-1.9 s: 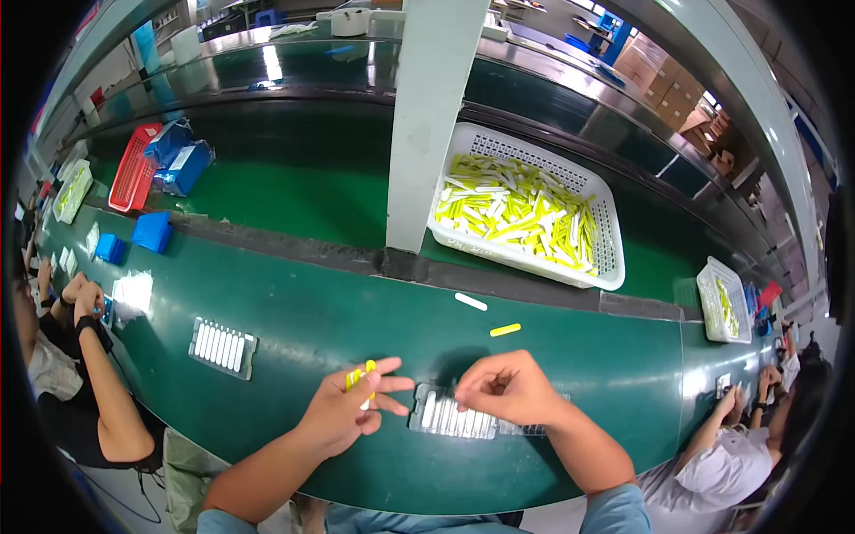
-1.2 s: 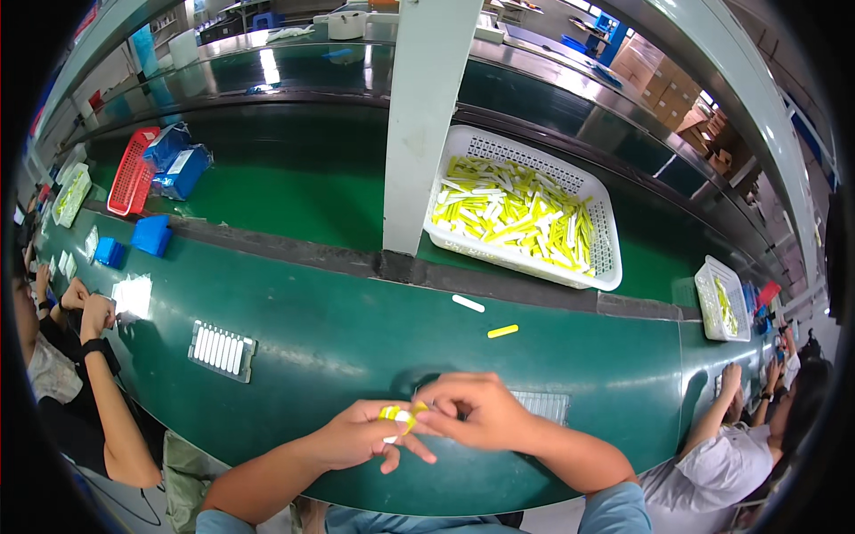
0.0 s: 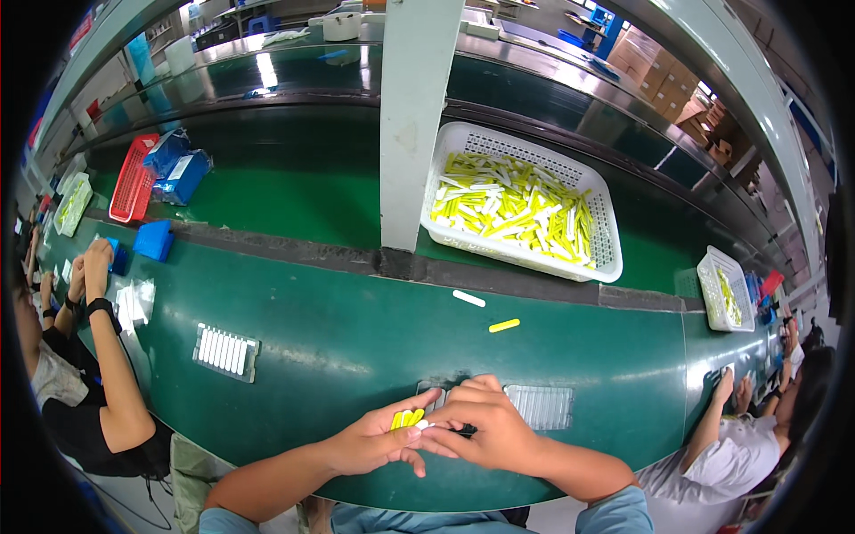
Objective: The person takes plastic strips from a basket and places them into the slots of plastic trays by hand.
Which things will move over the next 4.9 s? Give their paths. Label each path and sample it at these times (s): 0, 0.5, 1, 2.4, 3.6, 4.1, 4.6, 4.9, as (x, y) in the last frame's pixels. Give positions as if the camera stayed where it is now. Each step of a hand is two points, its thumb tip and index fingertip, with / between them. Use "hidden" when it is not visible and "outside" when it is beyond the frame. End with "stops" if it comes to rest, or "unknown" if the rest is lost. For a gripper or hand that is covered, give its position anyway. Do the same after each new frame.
small bunch of yellow-white strips: (407, 421) (410, 430) (413, 434) (405, 419) (401, 413) (420, 439) (406, 423) (404, 423)
left hand: (420, 424)/(440, 390) (427, 436)/(454, 426) (423, 443)/(440, 457) (424, 429)/(443, 430) (413, 424)/(440, 409) (431, 450)/(461, 445) (420, 431)/(450, 429) (421, 433)/(450, 429)
right hand: (434, 434)/(430, 416) (433, 435)/(435, 424) (461, 428)/(450, 426) (465, 419)/(464, 412) (475, 443)/(479, 428) (456, 431)/(452, 423) (485, 408)/(473, 382) (487, 401)/(478, 372)

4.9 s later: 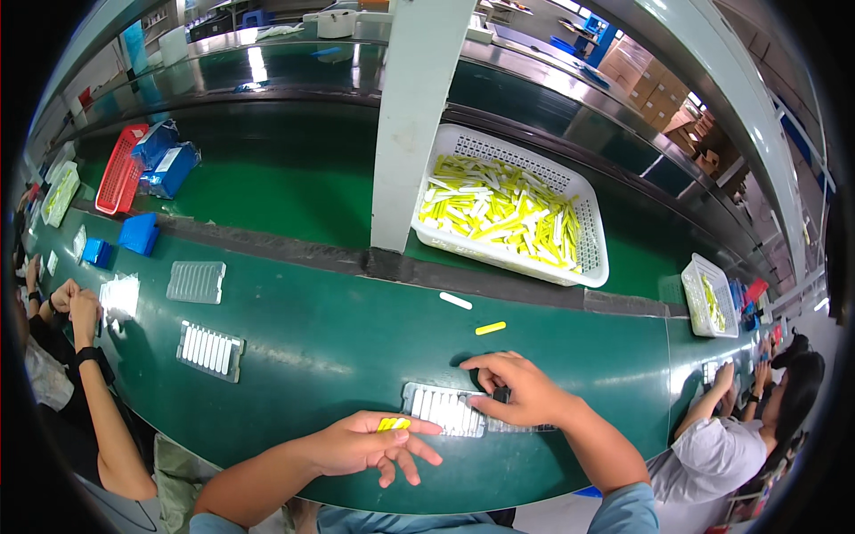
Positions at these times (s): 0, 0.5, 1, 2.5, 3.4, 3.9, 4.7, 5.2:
small bunch of yellow-white strips: (393, 425) (399, 440) (390, 433) (442, 424) (443, 443) (457, 443) (478, 442) hidden
yellow-white plastic strip: hidden hidden hidden hidden hidden (509, 418) (498, 432) (494, 437)
left hand: (410, 435)/(438, 431) (415, 453)/(445, 446) (408, 451)/(437, 433) (468, 436)/(488, 425) (459, 466)/(485, 447) (480, 460)/(499, 444) (475, 447)/(484, 447) (479, 453)/(495, 429)
right hand: (476, 403)/(466, 374) (426, 435)/(423, 424) (479, 439)/(483, 430) (520, 429)/(519, 425) (505, 401)/(501, 379) (527, 415)/(523, 412) (510, 433)/(513, 419) (527, 401)/(526, 399)

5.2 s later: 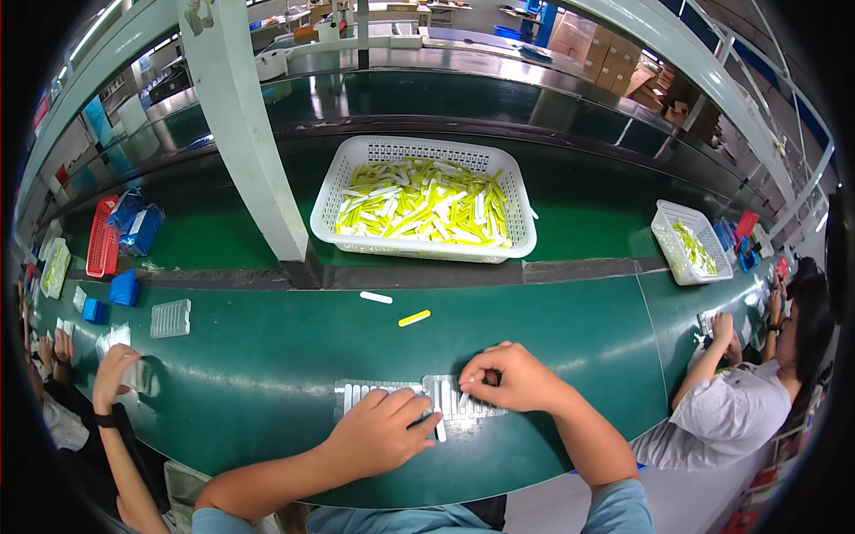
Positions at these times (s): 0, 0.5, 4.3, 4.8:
yellow-white plastic strip: hidden hidden (491, 306) (468, 373)
left hand: (427, 445)/(437, 419) (427, 421)/(435, 391) unknown
right hand: (469, 387)/(469, 386) (458, 403)/(450, 381) (499, 316)/(495, 328) (491, 358)/(482, 355)

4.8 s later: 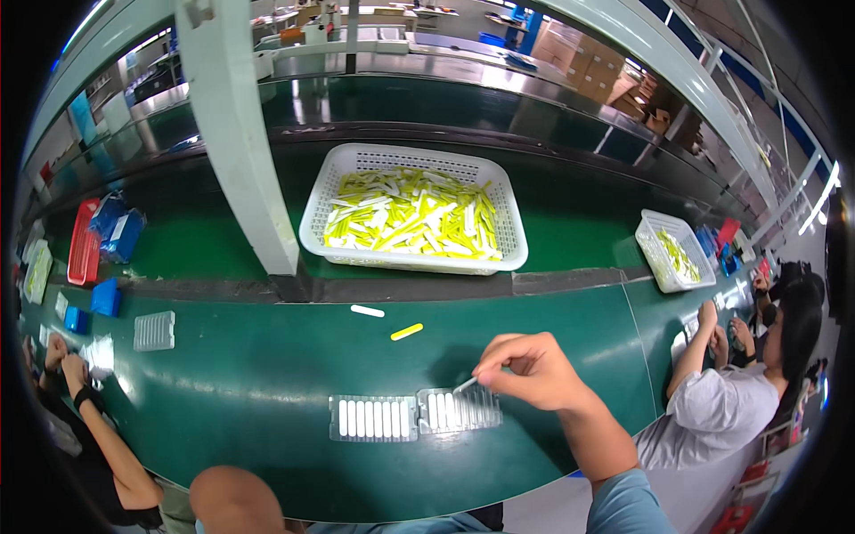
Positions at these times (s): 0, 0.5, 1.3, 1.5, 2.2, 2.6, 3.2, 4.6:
clear slotted plastic tray: (373, 418) (373, 418) (192, 406) (145, 399) hidden hidden hidden hidden
clear slotted plastic tray: (460, 409) (460, 409) (453, 410) (416, 417) (403, 400) stops
yellow-white plastic strip: (466, 384) (456, 404) hidden hidden hidden hidden hidden hidden
right hand: (488, 369)/(480, 367) (466, 408)/(452, 386) (463, 434)/(458, 399) (427, 440)/(424, 412) (409, 439)/(403, 405) stops

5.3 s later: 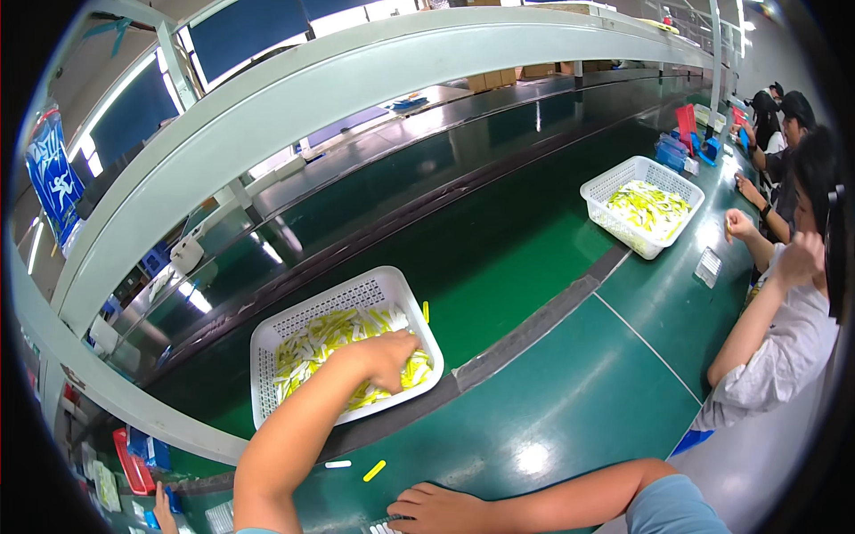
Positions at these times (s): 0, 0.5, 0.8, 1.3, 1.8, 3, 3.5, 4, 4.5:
left hand: (392, 384)/(422, 350) (412, 382)/(414, 347) (405, 376)/(401, 352) (388, 369)/(396, 346) (374, 377)/(374, 354) (396, 379)/(412, 336) (404, 364)/(405, 343) (384, 359)/(374, 347) (380, 367)/(379, 348)

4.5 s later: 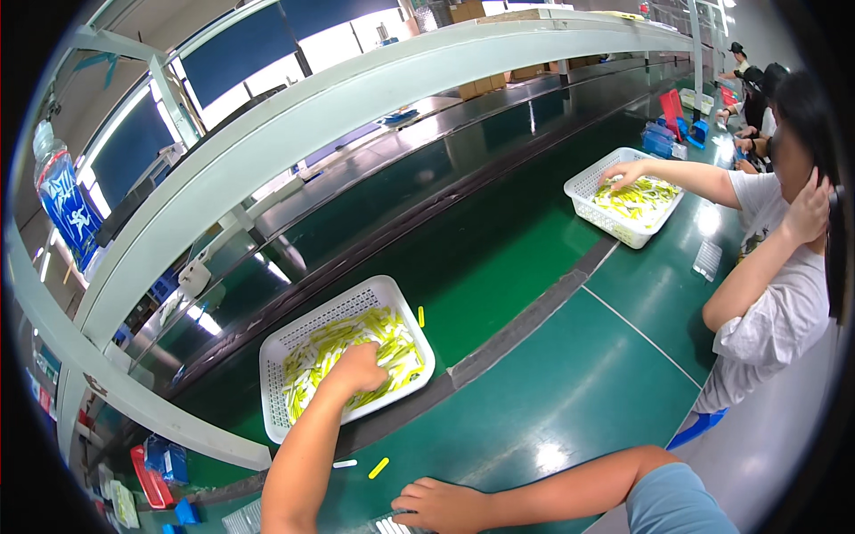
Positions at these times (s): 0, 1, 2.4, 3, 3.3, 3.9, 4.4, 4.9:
large bunch of yellow-white strips: hidden (341, 353) outside outside outside outside outside outside
left hand: (381, 372)/(379, 354) (359, 361)/(353, 343) outside outside outside outside stops
right hand: outside/(409, 524) outside/(408, 524) outside outside outside outside outside outside

